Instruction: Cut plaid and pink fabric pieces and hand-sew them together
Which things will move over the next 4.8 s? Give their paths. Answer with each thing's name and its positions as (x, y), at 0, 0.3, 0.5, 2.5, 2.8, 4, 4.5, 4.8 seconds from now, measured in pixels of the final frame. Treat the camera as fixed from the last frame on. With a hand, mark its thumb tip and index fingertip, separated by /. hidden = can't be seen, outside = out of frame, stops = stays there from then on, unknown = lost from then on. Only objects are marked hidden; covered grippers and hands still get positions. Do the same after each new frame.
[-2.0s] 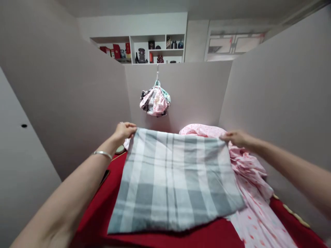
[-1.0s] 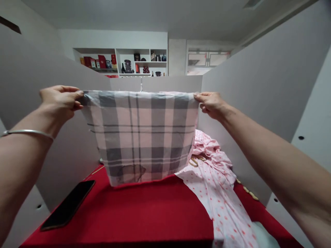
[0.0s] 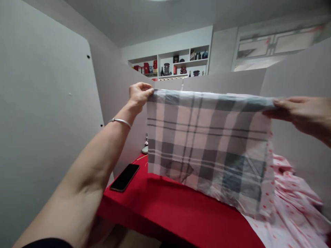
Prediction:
grey plaid fabric piece: (204, 145) (216, 139) (219, 142) hidden (152, 187) stops
pink dotted fabric piece: (268, 183) (268, 171) (287, 146) hidden (195, 194) (196, 183) (192, 191) (186, 180)
left hand: (154, 90)/(153, 87) (166, 90)/(164, 86) (167, 97)/(164, 94) unknown

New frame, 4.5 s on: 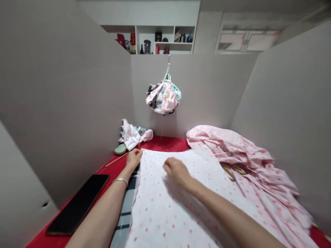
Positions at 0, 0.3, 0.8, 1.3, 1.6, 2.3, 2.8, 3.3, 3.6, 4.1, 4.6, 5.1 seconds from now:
grey plaid fabric piece: (128, 203) (128, 203) (128, 203) (128, 203) (131, 191) (128, 194) (130, 183) stops
pink dotted fabric piece: (178, 196) (173, 186) (169, 181) (182, 180) (182, 174) (176, 185) (177, 186) (176, 181) (174, 181) (176, 194) (182, 199) (183, 199)
left hand: (143, 151)/(142, 151) (146, 149)/(143, 150) (143, 150)/(141, 149) (143, 148)/(139, 149) (136, 142)/(134, 144) (137, 154)/(136, 157) (130, 151)/(129, 153) (137, 155)/(137, 158) (137, 152)/(136, 155) (136, 157)/(135, 158) (132, 199)/(129, 204) (122, 208)/(121, 208)
right hand: (166, 166)/(166, 168) (167, 147)/(166, 140) (166, 150)/(168, 150) (209, 152)/(214, 153) (208, 144)/(209, 148) (201, 152)/(205, 152) (201, 150)/(204, 154) unknown

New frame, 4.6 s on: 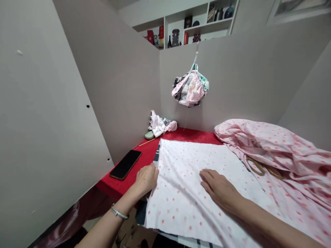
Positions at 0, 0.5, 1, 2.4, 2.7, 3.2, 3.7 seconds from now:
pink dotted fabric piece: (199, 180) (200, 181) (201, 189) (195, 176) stops
left hand: (157, 169)/(155, 173) (150, 173)/(149, 174) (154, 177)/(155, 177) (186, 157)/(184, 152) (171, 145)/(168, 140) (199, 169)/(197, 157) (204, 202)/(202, 181)
right hand: (204, 181)/(199, 175) (192, 195)/(188, 182) (146, 225)/(144, 225) (204, 163)/(203, 157) (205, 169)/(207, 159) (207, 171)/(208, 158) (254, 212)/(249, 187)

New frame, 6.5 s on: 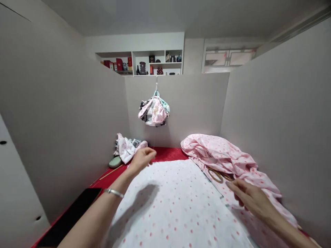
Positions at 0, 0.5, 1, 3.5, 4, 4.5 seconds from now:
grey plaid fabric piece: hidden hidden hidden (114, 213) (115, 224) (102, 233)
pink dotted fabric piece: (171, 203) (171, 203) (171, 203) (164, 207) (168, 211) (167, 208)
left hand: (156, 153)/(156, 155) (153, 116)/(151, 116) (156, 124)/(153, 126) unknown

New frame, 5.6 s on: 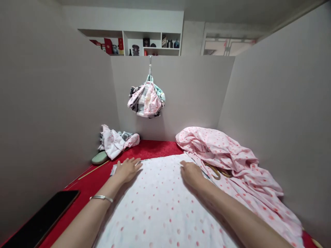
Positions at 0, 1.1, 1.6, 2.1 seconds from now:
sewing needle with thread: hidden (211, 208) (270, 228) hidden
left hand: (140, 165)/(138, 160) (130, 173)/(130, 170) (130, 202)/(128, 196) unknown
right hand: (180, 167)/(182, 166) (214, 214)/(211, 210) (273, 235)/(263, 226) unknown

